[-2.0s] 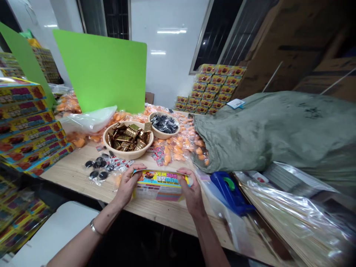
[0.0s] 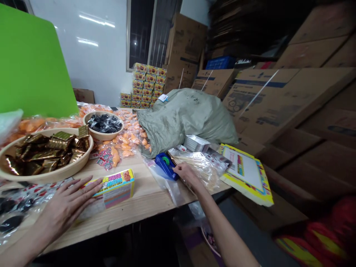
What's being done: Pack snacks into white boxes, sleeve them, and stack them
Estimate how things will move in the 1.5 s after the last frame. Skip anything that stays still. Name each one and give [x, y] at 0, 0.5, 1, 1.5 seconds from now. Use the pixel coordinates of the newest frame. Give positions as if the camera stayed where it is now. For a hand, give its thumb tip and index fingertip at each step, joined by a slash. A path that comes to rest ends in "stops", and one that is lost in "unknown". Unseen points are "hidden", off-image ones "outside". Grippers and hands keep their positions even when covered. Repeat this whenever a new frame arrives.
right hand: [174, 168]/[175, 173] [183, 169]/[179, 173] [183, 186]/[180, 189] [97, 193]/[96, 206]

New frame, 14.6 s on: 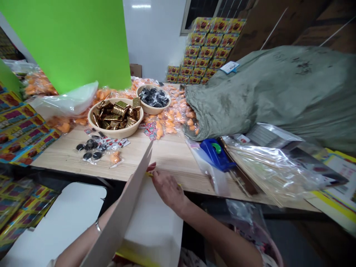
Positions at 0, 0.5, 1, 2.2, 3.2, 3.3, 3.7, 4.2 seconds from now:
white folding box with yellow sides: [144, 219] [149, 224] [159, 198] [166, 142] stops
red and white sachet: hidden hidden hidden hidden [118, 148] [118, 149] [115, 156] [111, 154]
black round snack in clear wrapper: hidden hidden hidden hidden [102, 157] [102, 157] [98, 158] [94, 159]
right hand: [157, 178]/[152, 178] [162, 181]/[150, 175] [180, 173]/[173, 172] [123, 144]/[122, 147] [129, 141]/[127, 141] [129, 142]/[126, 142] [122, 155]/[117, 154] [117, 155]/[115, 154]

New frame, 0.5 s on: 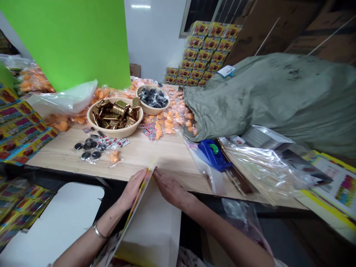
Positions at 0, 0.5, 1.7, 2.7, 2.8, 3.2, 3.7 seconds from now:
white folding box with yellow sides: [149, 222] [159, 197] [166, 142] stops
red and white sachet: hidden hidden hidden [119, 147] [118, 149] [115, 155] [111, 153]
black round snack in clear wrapper: hidden hidden hidden [101, 156] [101, 156] [97, 157] [93, 158]
right hand: [162, 180]/[150, 174] [179, 173]/[172, 172] [123, 144]/[121, 147] [129, 140]/[127, 141] [128, 142]/[126, 141] [121, 155]/[117, 154] [117, 154]/[114, 153]

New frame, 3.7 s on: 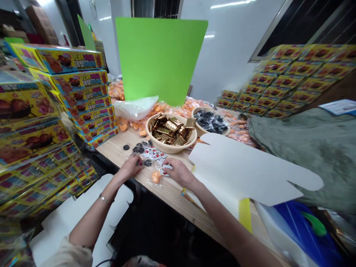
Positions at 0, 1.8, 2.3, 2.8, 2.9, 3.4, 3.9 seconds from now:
white folding box with yellow sides: [229, 180] [235, 189] [203, 182] [201, 185] [202, 185] [215, 188] [214, 189]
gold foil snack packet: hidden [201, 183] [191, 199] stops
red and white sachet: [165, 169] [233, 224] stops
left hand: [143, 165]/[142, 162] [199, 184]/[199, 178] [174, 192]/[185, 179] [171, 191]/[178, 178] [172, 192]/[180, 180] [206, 217]/[216, 211] outside
right hand: [164, 169]/[161, 167] [247, 219]/[232, 211] outside outside outside unknown

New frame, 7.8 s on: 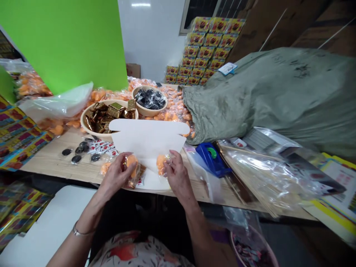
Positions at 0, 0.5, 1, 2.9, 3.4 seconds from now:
orange snack in clear wrapper: [131, 162] [156, 165] [152, 173] stops
orange snack in clear wrapper: [162, 164] [161, 167] [159, 171] stops
small grey-white leaflet: hidden hidden hidden [264, 130] [312, 107]
left hand: [136, 161]/[133, 155] [153, 167]/[154, 154] [148, 166]/[150, 164] unknown
right hand: [165, 163]/[166, 153] [163, 172]/[158, 170] [181, 168]/[174, 171] [264, 133]/[271, 134] [324, 123]/[315, 124]

